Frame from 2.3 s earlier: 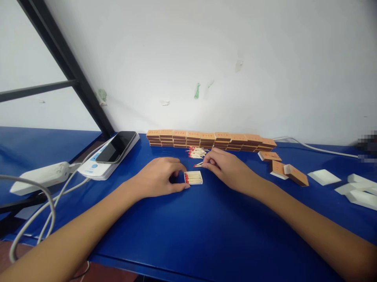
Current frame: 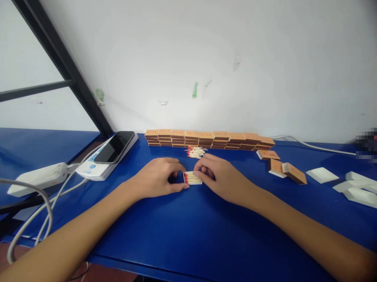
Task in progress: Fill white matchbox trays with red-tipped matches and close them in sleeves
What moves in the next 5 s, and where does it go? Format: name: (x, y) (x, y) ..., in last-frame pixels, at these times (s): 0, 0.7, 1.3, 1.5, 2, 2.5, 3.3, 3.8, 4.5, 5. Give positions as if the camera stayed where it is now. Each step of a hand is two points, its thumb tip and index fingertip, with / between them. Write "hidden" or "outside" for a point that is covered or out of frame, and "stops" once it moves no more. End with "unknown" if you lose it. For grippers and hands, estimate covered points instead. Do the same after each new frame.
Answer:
orange matchbox sleeve: (295, 173) (295, 173) (295, 173) (295, 173) hidden hidden (207, 177) (233, 139) (276, 132) (269, 137)
left hand: (188, 186)/(187, 175) (189, 188)/(188, 177) (188, 188)/(189, 177) (189, 187)/(189, 176) (189, 186)/(187, 176) (191, 182)/(190, 171) (198, 190)/(198, 174) (193, 179)/(190, 167) (188, 173)/(187, 168) (188, 174)/(187, 169)
right hand: (197, 172)/(198, 176) (196, 174)/(197, 176) (197, 170)/(198, 174) (258, 141)/(261, 143) unknown

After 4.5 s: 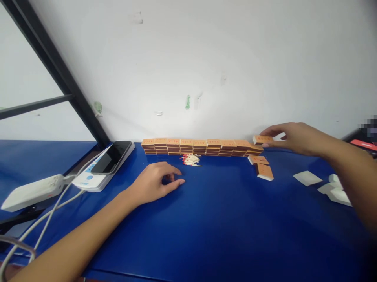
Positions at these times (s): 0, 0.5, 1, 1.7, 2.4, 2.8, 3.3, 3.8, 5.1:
white matchbox tray: (307, 178) (307, 178) (285, 164) (189, 184) stops
red-tipped match: hidden hidden hidden (196, 167) (195, 169) (189, 187) (189, 187) (189, 187) hidden
left hand: (184, 181)/(183, 176) (183, 182)/(182, 177) (185, 183)/(184, 176) (188, 193)/(186, 178) stops
right hand: (261, 142)/(259, 139) (281, 140)/(286, 142) (264, 168)/(266, 161) (202, 166)/(202, 168) (202, 167)/(203, 170) (194, 173)/(194, 175) (195, 167)/(191, 167) (194, 169)/(194, 171) (195, 169)/(192, 166)

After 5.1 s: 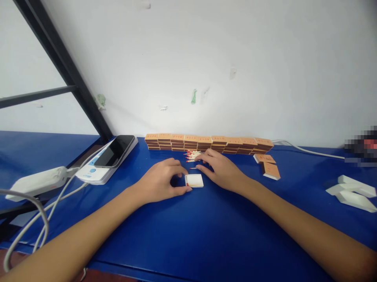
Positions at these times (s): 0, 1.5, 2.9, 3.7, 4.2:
right hand: (198, 166)/(195, 163) (199, 173)/(202, 177) (196, 165)/(194, 164) (199, 163)/(194, 162) (201, 164)/(198, 163)

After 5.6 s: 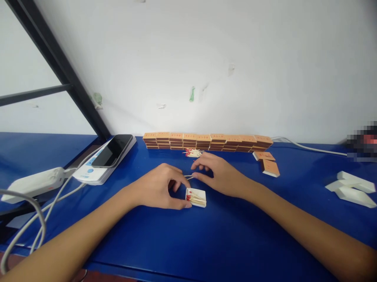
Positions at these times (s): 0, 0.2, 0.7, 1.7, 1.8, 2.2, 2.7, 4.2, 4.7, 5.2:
white matchbox tray: (196, 197) (195, 196) (194, 194) (194, 193) (194, 193) (192, 185) (193, 185) stops
red-tipped match: (189, 176) (189, 176) (199, 177) (198, 179) (198, 180) (192, 183) hidden hidden hidden hidden
left hand: (190, 208)/(192, 193) (189, 207)/(190, 193) (189, 204)/(190, 191) (188, 202)/(191, 190) (188, 202)/(190, 189) (189, 194)/(188, 182) (189, 195)/(190, 183) (191, 196)/(190, 184) stops
right hand: (195, 173)/(194, 172) (195, 176)/(196, 177) (207, 170)/(196, 172) (200, 177)/(198, 178) (200, 177)/(201, 179) (196, 178)/(198, 182) (199, 180)/(200, 185) (195, 185)/(197, 189) (199, 183)/(200, 187) (193, 185)/(199, 189)

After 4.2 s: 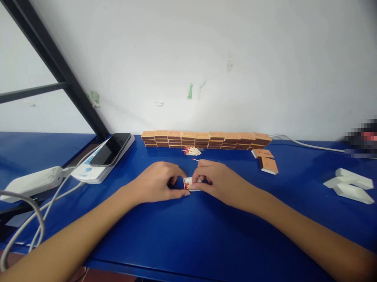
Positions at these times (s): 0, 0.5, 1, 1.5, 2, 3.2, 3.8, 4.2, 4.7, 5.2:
left hand: (189, 194)/(188, 182) (189, 193)/(189, 181) (190, 193)/(189, 182) (188, 192)/(188, 182) (189, 192)/(187, 181) (186, 190)/(186, 180) (186, 189)/(185, 180) (186, 189)/(185, 180) (186, 188)/(184, 178) (190, 182)/(185, 165)
right hand: (194, 183)/(195, 187) (197, 181)/(198, 185) (191, 183)/(197, 187) (200, 160)/(201, 163) (196, 157)/(197, 160) (198, 162)/(200, 164) (196, 160)/(191, 158) (198, 160)/(199, 163) (195, 162)/(191, 162) (197, 159)/(193, 159)

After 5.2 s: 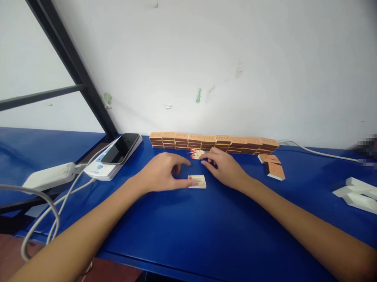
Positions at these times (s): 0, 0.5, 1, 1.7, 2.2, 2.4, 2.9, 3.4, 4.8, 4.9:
red-tipped match: hidden (200, 166) (198, 179) hidden hidden hidden hidden hidden hidden hidden
red-tipped match: hidden hidden hidden (198, 170) (196, 163) (196, 163) (197, 164) hidden hidden hidden
left hand: (197, 183)/(192, 167) (249, 94)/(233, 109) (177, 120)/(187, 135) (194, 189)/(191, 179) (192, 190)/(187, 178) (189, 192)/(185, 178) (190, 189)/(187, 179) (192, 188)/(188, 176) (195, 190)/(193, 178) (194, 189)/(193, 178)
right hand: (204, 161)/(200, 161) (203, 163)/(205, 167) (201, 176)/(203, 182) (204, 167)/(204, 170) (202, 161)/(197, 158) (202, 161)/(197, 158) (203, 161)/(203, 166) (203, 162)/(202, 165) (208, 163)/(209, 165) (206, 162)/(208, 166)

